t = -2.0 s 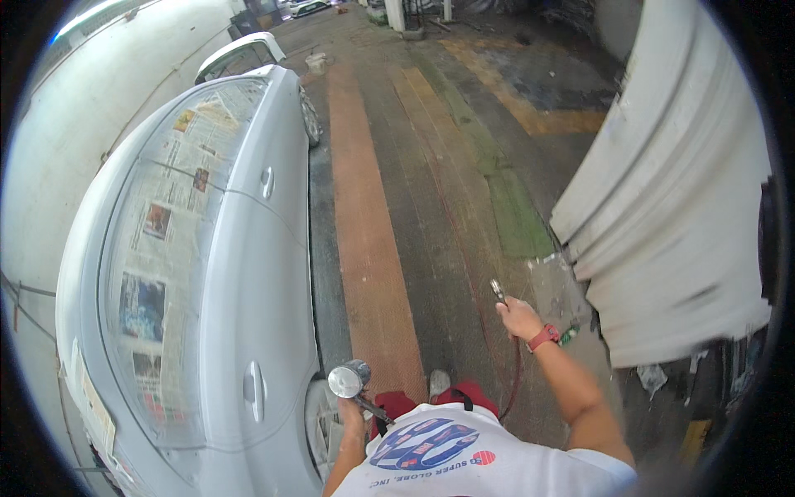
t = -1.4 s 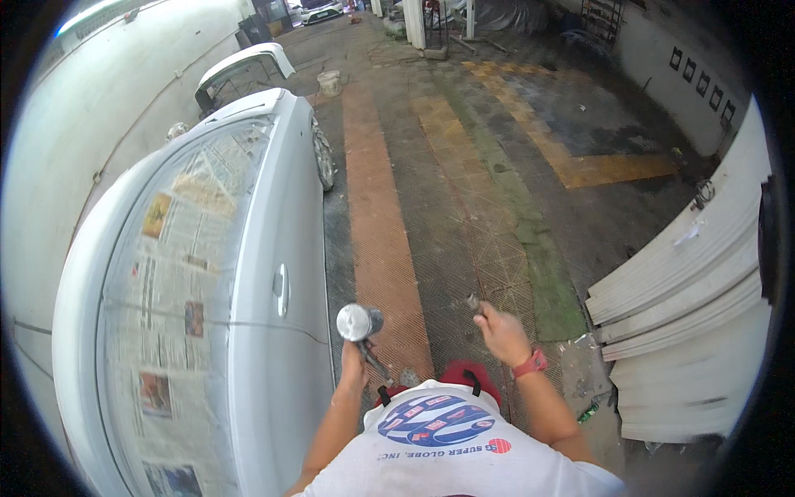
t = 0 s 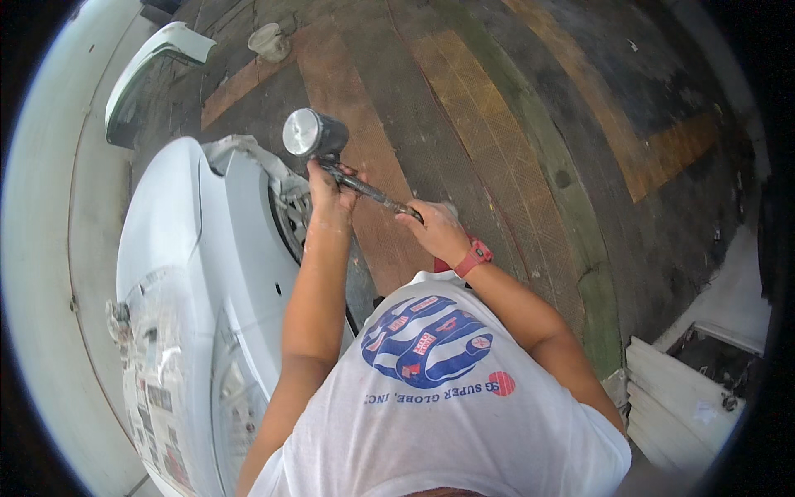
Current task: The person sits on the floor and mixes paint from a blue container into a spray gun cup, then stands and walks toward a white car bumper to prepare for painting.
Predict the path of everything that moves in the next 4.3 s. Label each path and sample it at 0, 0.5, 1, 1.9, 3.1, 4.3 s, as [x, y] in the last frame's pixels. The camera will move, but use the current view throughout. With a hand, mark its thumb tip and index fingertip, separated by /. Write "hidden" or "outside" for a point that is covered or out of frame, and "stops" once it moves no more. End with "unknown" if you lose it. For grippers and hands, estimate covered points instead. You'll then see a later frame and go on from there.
metal spray gun with paint cup: [322, 144] [301, 39] outside outside outside outside
red air hose with metal coupler: [414, 214] [361, 55] outside outside outside outside
left hand: [311, 161]/[332, 159] [292, 47]/[309, 46] outside outside outside outside
right hand: [402, 221]/[409, 211] [353, 54]/[359, 57] outside outside outside outside

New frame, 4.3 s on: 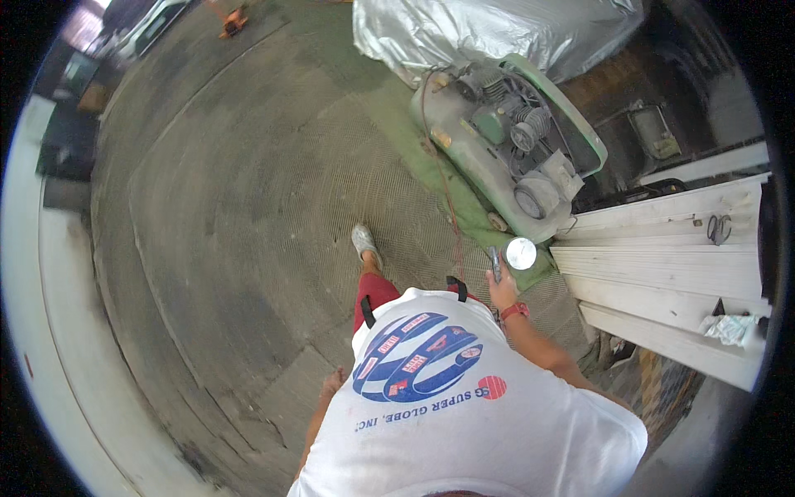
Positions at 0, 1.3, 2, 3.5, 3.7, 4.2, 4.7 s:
metal spray gun with paint cup: [512, 256] [342, 152] [285, 157] [196, 234] [201, 259] [201, 328] [206, 408]
red air hose with metal coupler: [493, 313] [378, 190] [283, 185] [292, 310] [305, 336] [324, 393] [337, 438]
left hand: [340, 360]/[343, 371] [434, 73]/[424, 86] [404, 74]/[397, 74] [366, 231]/[376, 225] [371, 278]/[381, 272] [327, 322]/[338, 315] [326, 381]/[332, 371]
right hand: [488, 273]/[501, 254] [327, 130]/[345, 144] [281, 131]/[286, 148] [214, 224]/[202, 240] [220, 252]/[210, 265] [217, 327]/[209, 331] [222, 409]/[215, 411]

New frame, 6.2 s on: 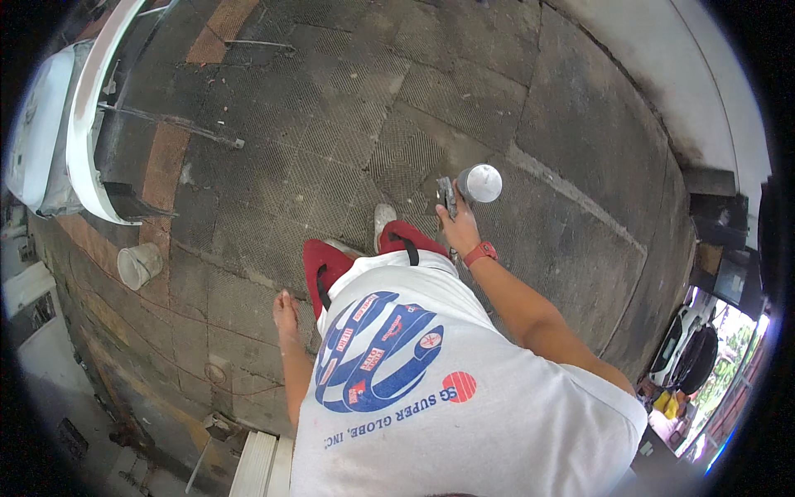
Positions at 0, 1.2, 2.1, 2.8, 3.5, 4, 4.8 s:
metal spray gun with paint cup: [468, 186] outside outside outside outside outside outside
red air hose with metal coupler: [186, 369] [250, 95] outside outside outside outside outside
right hand: [439, 207]/[456, 182] [236, 17]/[248, 23] outside outside outside outside outside

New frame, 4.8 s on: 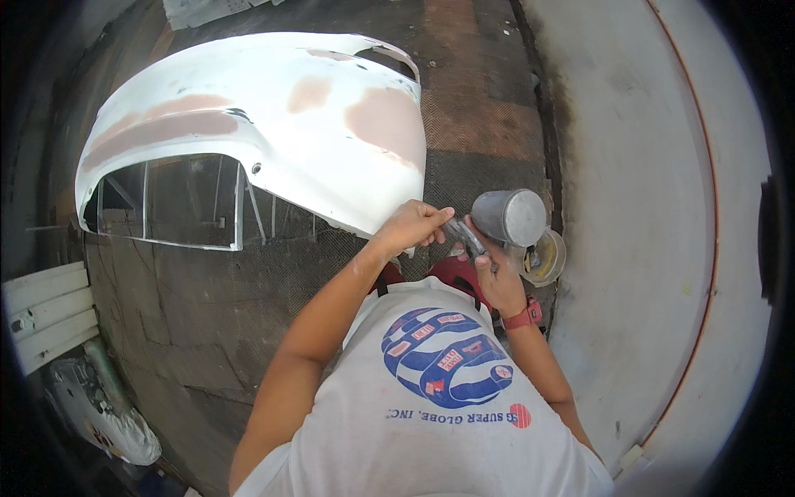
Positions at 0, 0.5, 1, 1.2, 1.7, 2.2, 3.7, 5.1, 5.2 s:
metal spray gun with paint cup: [494, 220] [570, 179] [575, 110] [537, 101] [539, 80] [536, 70] [462, 20] [455, 49] [456, 55]
red air hose with metal coupler: [521, 296] [548, 289] hidden hidden hidden hidden [516, 59] [510, 82] [503, 88]
left hand: [452, 211]/[445, 232] [472, 205]/[465, 193] [494, 171]/[489, 151] [463, 166]/[464, 139] [431, 120]/[429, 91] [456, 71]/[440, 70] [400, 32]/[396, 38] [432, 98]/[424, 96] [439, 113]/[431, 109]
right hand: [476, 258]/[468, 224] [558, 190]/[541, 187] [569, 119]/[554, 125] [542, 119]/[521, 113] [543, 95]/[521, 90] [540, 77]/[518, 82] [471, 24]/[451, 36] [461, 58]/[448, 65] [462, 66]/[449, 70]

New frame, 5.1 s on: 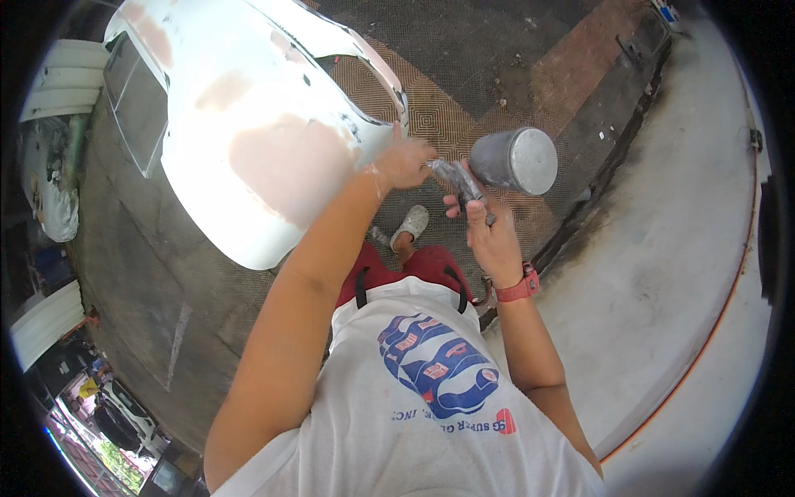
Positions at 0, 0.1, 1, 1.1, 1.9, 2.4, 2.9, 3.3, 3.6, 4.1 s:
metal spray gun with paint cup: [496, 163] [490, 170] [450, 166] [440, 176] [379, 248] [273, 249] [226, 201] [169, 156] [156, 138] [160, 122]
red air hose with metal coupler: [482, 311] [469, 303] [373, 242] [364, 245] [268, 332] [200, 283] [159, 246] [129, 205] [110, 180] hidden
left hand: [434, 168]/[431, 153] [426, 191]/[426, 174] [318, 334]/[315, 337] [322, 328]/[325, 338] [313, 344]/[322, 343] [311, 369]/[323, 367] [261, 341]/[273, 341] [182, 299]/[192, 299] [190, 273]/[200, 278] [118, 217]/[124, 218]
right hand: [471, 198]/[463, 172] [464, 206]/[459, 178] [430, 194]/[428, 172] [422, 206]/[420, 183] [356, 289]/[357, 267] [254, 302]/[264, 294] [204, 240]/[213, 230] [150, 201]/[158, 184] [142, 181]/[147, 166] [151, 150]/[158, 139]

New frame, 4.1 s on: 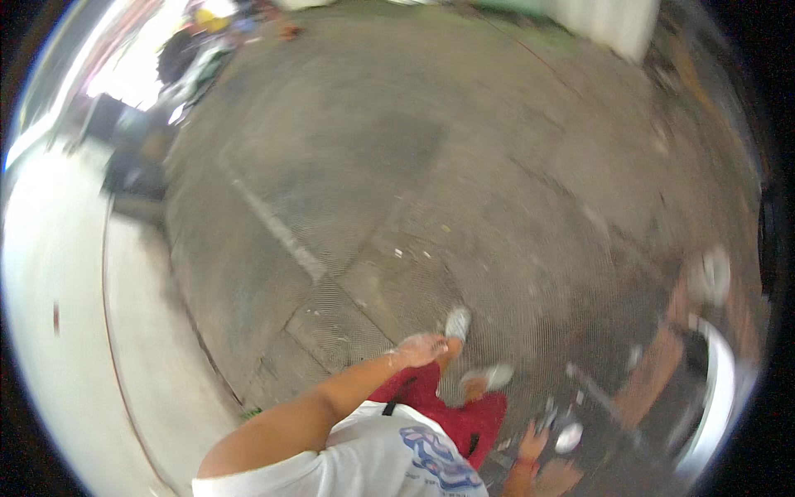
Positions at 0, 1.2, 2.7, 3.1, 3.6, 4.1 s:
metal spray gun with paint cup: [563, 432] [568, 361] [581, 351] hidden hidden hidden
red air hose with metal coupler: hidden [561, 348] [623, 273] stops
left hand: [443, 353]/[440, 344] [526, 427]/[531, 420] [396, 236]/[384, 246] [562, 163]/[545, 162] [559, 147]/[548, 157] [544, 67]/[539, 79]
right hand: [532, 424]/[545, 419] [550, 358]/[560, 358] [539, 400]/[540, 400] [652, 237]/[652, 243] [686, 154]/[686, 157] [631, 77]/[630, 82]

